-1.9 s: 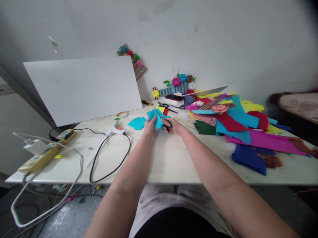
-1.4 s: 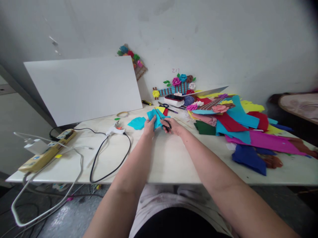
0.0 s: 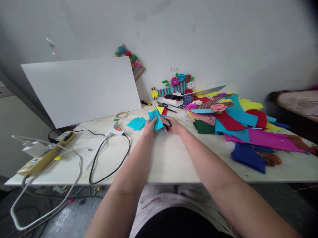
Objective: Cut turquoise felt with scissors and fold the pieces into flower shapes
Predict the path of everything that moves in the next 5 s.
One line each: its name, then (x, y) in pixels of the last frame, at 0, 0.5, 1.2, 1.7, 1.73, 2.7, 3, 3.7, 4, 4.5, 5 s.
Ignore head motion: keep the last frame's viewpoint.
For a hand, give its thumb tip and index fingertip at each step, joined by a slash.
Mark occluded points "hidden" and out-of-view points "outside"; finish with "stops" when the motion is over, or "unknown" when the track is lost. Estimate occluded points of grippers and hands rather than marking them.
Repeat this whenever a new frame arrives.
black-handled scissors: (163, 120) (163, 120) (163, 120) (164, 121) (164, 121) (163, 118) (163, 118) (168, 114) (173, 116) (174, 120) (174, 120)
right hand: (160, 119)/(163, 124) (159, 119)/(163, 124) (161, 118)/(163, 125) (163, 116)/(162, 123) (163, 116)/(162, 123) (160, 118)/(164, 122) (159, 119)/(164, 122) (162, 115)/(165, 117) (169, 120)/(173, 120) (175, 124)/(177, 122) (175, 121)/(176, 119)

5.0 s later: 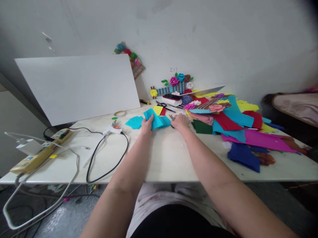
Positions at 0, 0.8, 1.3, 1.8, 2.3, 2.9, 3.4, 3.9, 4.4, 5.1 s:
black-handled scissors: (172, 120) (180, 123) hidden hidden hidden hidden hidden hidden hidden hidden
left hand: (154, 114)/(153, 115) (155, 114)/(155, 116) (151, 114)/(150, 117) (148, 113)/(146, 121) (154, 114)/(152, 120) (153, 113)/(152, 121) (153, 113)/(151, 121) (152, 113)/(152, 118) stops
right hand: (174, 121)/(174, 119) (160, 122)/(162, 123) (163, 119)/(165, 120) (163, 119)/(165, 119) (168, 112)/(165, 116) (169, 113)/(169, 115) stops

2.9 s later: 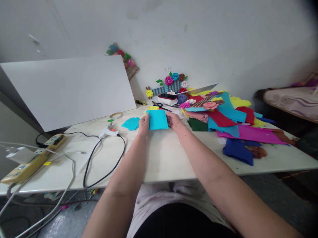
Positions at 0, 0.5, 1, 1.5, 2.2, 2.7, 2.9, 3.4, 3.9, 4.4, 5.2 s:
small turquoise felt piece: hidden hidden hidden hidden hidden hidden hidden hidden (152, 120) (139, 115) (131, 119)
left hand: (149, 113)/(148, 121) (149, 113)/(147, 121) (148, 114)/(148, 118) (148, 115)/(149, 118) (147, 116)/(148, 119) (149, 116)/(148, 114) (148, 113)/(149, 118) (151, 116)/(149, 120) (149, 115)/(146, 119) (132, 118)/(132, 118) (132, 119)/(126, 116)

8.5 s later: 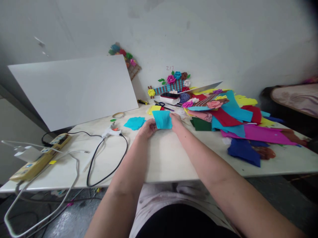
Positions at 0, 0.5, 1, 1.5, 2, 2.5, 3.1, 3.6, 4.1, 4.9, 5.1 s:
long turquoise felt strip: (162, 120) (161, 121) (158, 123) (156, 121) (154, 122) (154, 120) (162, 119) (155, 120) stops
left hand: (156, 122)/(155, 121) (155, 122)/(155, 120) (155, 119)/(157, 119) (153, 119)/(155, 118) (149, 118)/(150, 116) (148, 119)/(151, 116) (151, 118)/(153, 117) (152, 119)/(153, 117) (150, 119)/(152, 117) (147, 119)/(149, 118) (147, 119)/(149, 119)
right hand: (169, 113)/(169, 114) (165, 116)/(165, 113) (158, 121)/(156, 117) (154, 127)/(152, 119) (159, 132)/(152, 117) (159, 123)/(152, 120) (173, 109)/(170, 108) (157, 125)/(149, 118) (158, 124)/(150, 118) (157, 126)/(150, 122) (156, 126)/(150, 122)

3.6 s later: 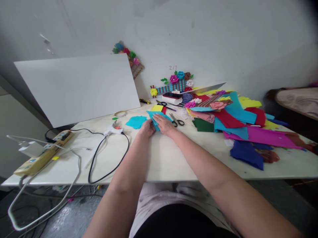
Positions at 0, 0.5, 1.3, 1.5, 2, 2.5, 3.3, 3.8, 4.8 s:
right hand: (158, 124)/(151, 117) (159, 123)/(152, 117) (159, 125)/(151, 121) (158, 126)/(152, 121) (158, 126)/(151, 122) (156, 127)/(152, 121) (154, 127)/(152, 122) (153, 127)/(151, 121) (162, 117)/(165, 120)

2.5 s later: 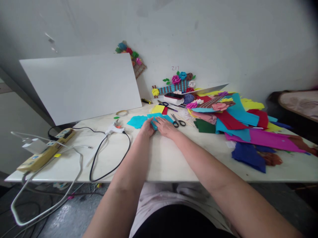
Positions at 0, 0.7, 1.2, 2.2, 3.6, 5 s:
long turquoise felt strip: (158, 120) (158, 119) (158, 119) (159, 120) (162, 123) (163, 125)
right hand: (157, 127)/(153, 121) (155, 127)/(154, 122) (154, 127)/(153, 121) (164, 117)/(167, 120) (163, 116)/(165, 116) (166, 118)/(168, 119)

